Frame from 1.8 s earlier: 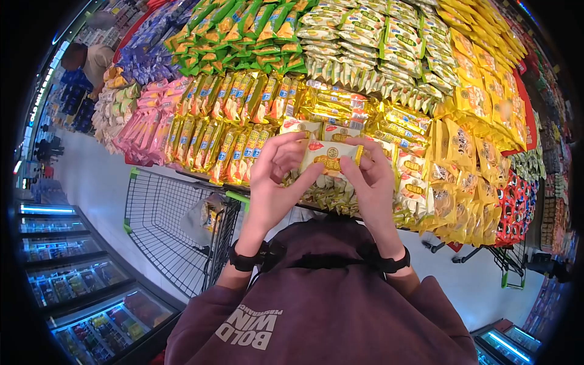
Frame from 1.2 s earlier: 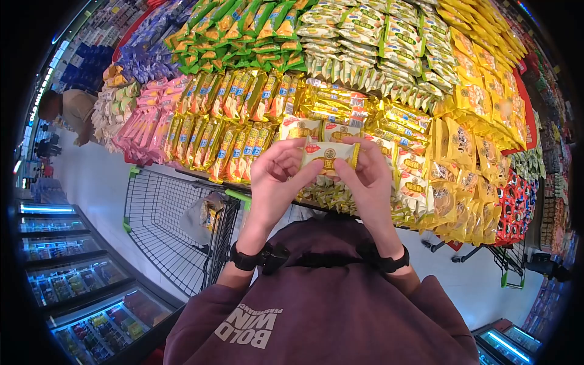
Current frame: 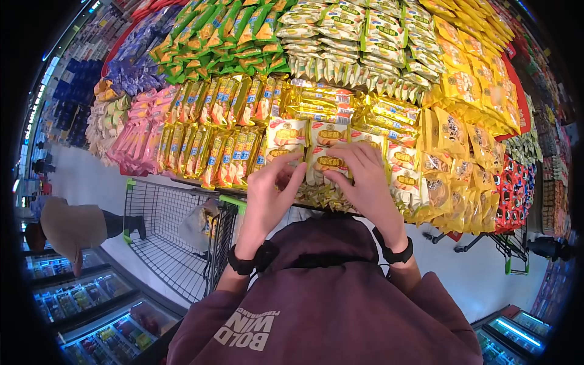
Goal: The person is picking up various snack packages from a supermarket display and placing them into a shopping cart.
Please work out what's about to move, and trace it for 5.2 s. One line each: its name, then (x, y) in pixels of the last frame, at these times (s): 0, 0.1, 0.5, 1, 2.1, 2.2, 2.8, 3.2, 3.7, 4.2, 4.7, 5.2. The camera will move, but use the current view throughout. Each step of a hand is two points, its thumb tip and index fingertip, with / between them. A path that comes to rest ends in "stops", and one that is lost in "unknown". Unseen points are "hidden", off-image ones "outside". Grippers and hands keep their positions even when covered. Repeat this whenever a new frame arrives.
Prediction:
white and gold pastry packet: (287, 133) (287, 133) (287, 133) (287, 133) (287, 133) (287, 133) (297, 131) (293, 136) (330, 174) (332, 168) (332, 178) (327, 172)
left hand: (301, 170)/(299, 156) (305, 170)/(306, 159) (313, 173)/(313, 160) (314, 176)/(317, 163) (295, 148)/(298, 120) (296, 147)/(299, 120) (297, 142)/(302, 116) (299, 151)/(294, 118) (325, 189)/(335, 152) (320, 181)/(317, 157) (316, 185)/(320, 166) (317, 182)/(312, 157)
right hand: (329, 173)/(334, 154) (329, 172)/(334, 155) (331, 166)/(334, 152) (365, 176)/(369, 159) (352, 177)/(355, 164) (354, 178)/(356, 167) (352, 176)/(354, 165) (350, 175)/(353, 158) (330, 180)/(338, 156) (339, 181)/(341, 162) (337, 186)/(339, 171) (335, 180)/(343, 155)

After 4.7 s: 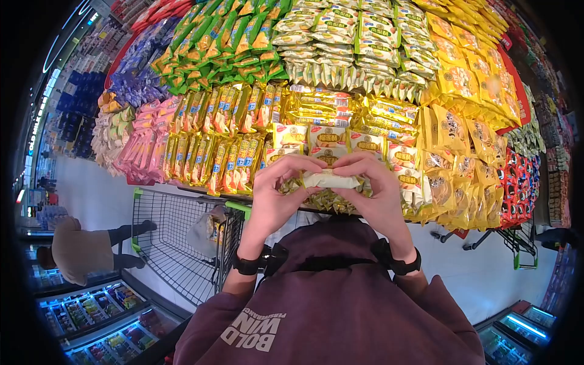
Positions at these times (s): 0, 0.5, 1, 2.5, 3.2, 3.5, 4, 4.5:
white and gold pastry packet: (331, 180) (327, 174) (319, 178) (326, 173) (330, 167) (336, 165) (317, 185) (329, 193)
left hand: (317, 187)/(319, 169) (318, 185)/(312, 160) (314, 181)/(311, 159) (328, 178)/(320, 150) (316, 168)/(317, 155) (319, 173)/(319, 161) (324, 184)/(324, 167) (344, 203)/(340, 188)
right hand: (336, 188)/(338, 173) (334, 182)/(341, 157) (329, 196)/(336, 162) (324, 198)/(327, 178) (345, 165)/(327, 160) (332, 179)/(334, 157) (335, 196)/(327, 181) (354, 199)/(354, 179)

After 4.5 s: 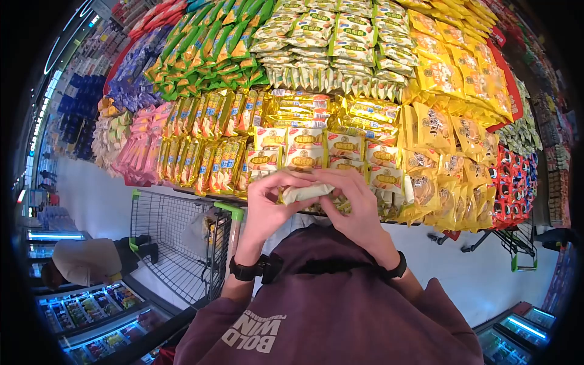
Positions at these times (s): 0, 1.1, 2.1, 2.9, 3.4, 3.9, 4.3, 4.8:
white and gold pastry packet: (307, 193) (396, 195) (386, 199) (361, 225) (314, 237) (214, 230) (172, 233) (200, 228)
left hand: (315, 202)/(309, 187) (395, 206)/(390, 189) (384, 201)/(383, 187) (360, 237)/(354, 224) (320, 253)/(309, 252) (217, 245)/(213, 238) (171, 233)/(178, 233) (204, 233)/(206, 238)
right hand: (324, 198)/(321, 178) (405, 209)/(421, 185) (420, 215)/(426, 195) (369, 231)/(378, 205) (318, 242)/(318, 214) (219, 236)/(216, 223) (173, 236)/(175, 222) (191, 229)/(197, 227)

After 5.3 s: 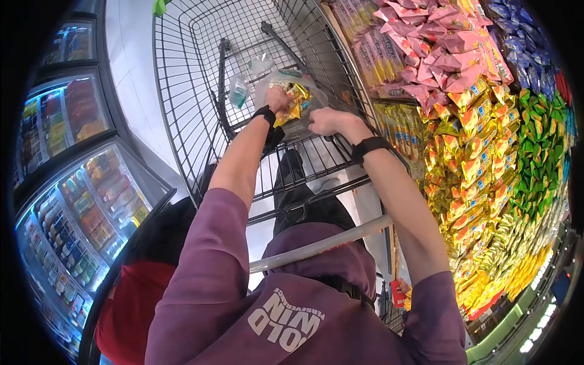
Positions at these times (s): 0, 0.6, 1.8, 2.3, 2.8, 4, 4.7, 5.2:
clear plastic bag of snacks: (290, 104) (290, 102) (316, 139) (291, 110) (288, 107) (289, 105) (293, 102) (292, 100)
left hand: (293, 97)/(282, 101) (288, 104)/(285, 107) (303, 127)/(292, 123) (286, 110)/(288, 104) (289, 97)/(290, 101) (292, 93)/(288, 101) (288, 99)/(287, 104) (292, 99)/(287, 101)
right hand: (312, 126)/(314, 123) (317, 157)/(318, 156) (349, 214)/(345, 203) (309, 108)/(309, 102) (297, 99)/(299, 91) (298, 93)/(299, 93) (300, 86)/(299, 87) (303, 87)/(302, 86)

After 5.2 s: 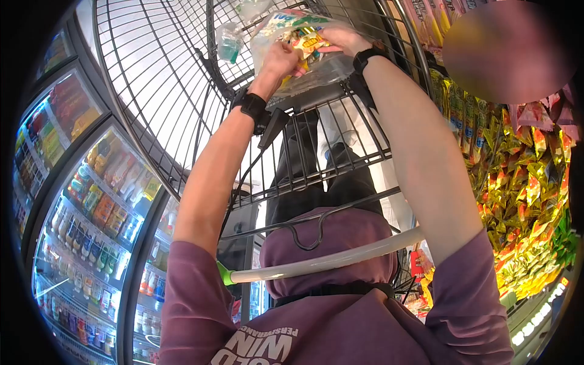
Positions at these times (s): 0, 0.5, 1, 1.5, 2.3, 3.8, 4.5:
clear plastic bag of snacks: (302, 48) (301, 49) (303, 49) (324, 65) (431, 205) hidden hidden
left hand: (300, 50)/(294, 51) (300, 51)/(300, 59) (297, 55)/(295, 60) (328, 83)/(320, 79) (392, 225)/(416, 214) (517, 331)/(520, 319) unknown
right hand: (315, 32)/(314, 30) (320, 36)/(317, 34) (315, 41)/(320, 37) (327, 72)/(328, 66) (391, 216)/(406, 201) (405, 266)/(415, 273) (426, 353)/(423, 357)

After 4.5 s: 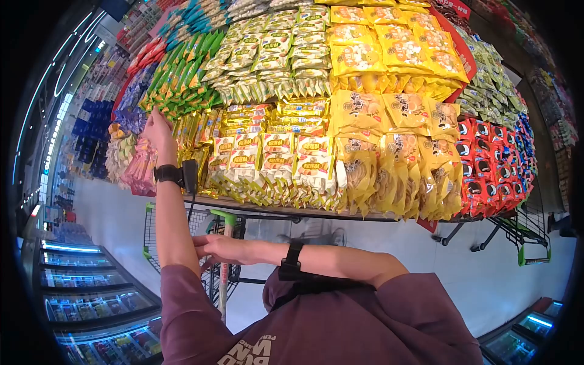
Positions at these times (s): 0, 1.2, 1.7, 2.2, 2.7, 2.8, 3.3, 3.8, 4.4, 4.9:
yellow bag of round crackers: (360, 110) (360, 110) (357, 109) (345, 103) (322, 166) (320, 165) (324, 161) (322, 163) (326, 166) (347, 160)
left hand: (155, 106)/(161, 115) (283, 132)/(284, 138) (343, 123)/(337, 129) (319, 104)/(322, 112) (291, 137)/(292, 144) (288, 136)/(289, 143) (315, 161)/(314, 150) (303, 151)/(312, 148) (295, 148)/(308, 160) (169, 254)/(147, 131)
right hand: (192, 250)/(181, 251) (295, 171)/(301, 162) (373, 127)/(376, 117) (372, 134)/(379, 116) (326, 152)/(335, 128) (321, 154)/(333, 130) (334, 143)/(341, 142) (336, 140)/(337, 150) (340, 138)/(338, 149) (365, 136)/(361, 144)

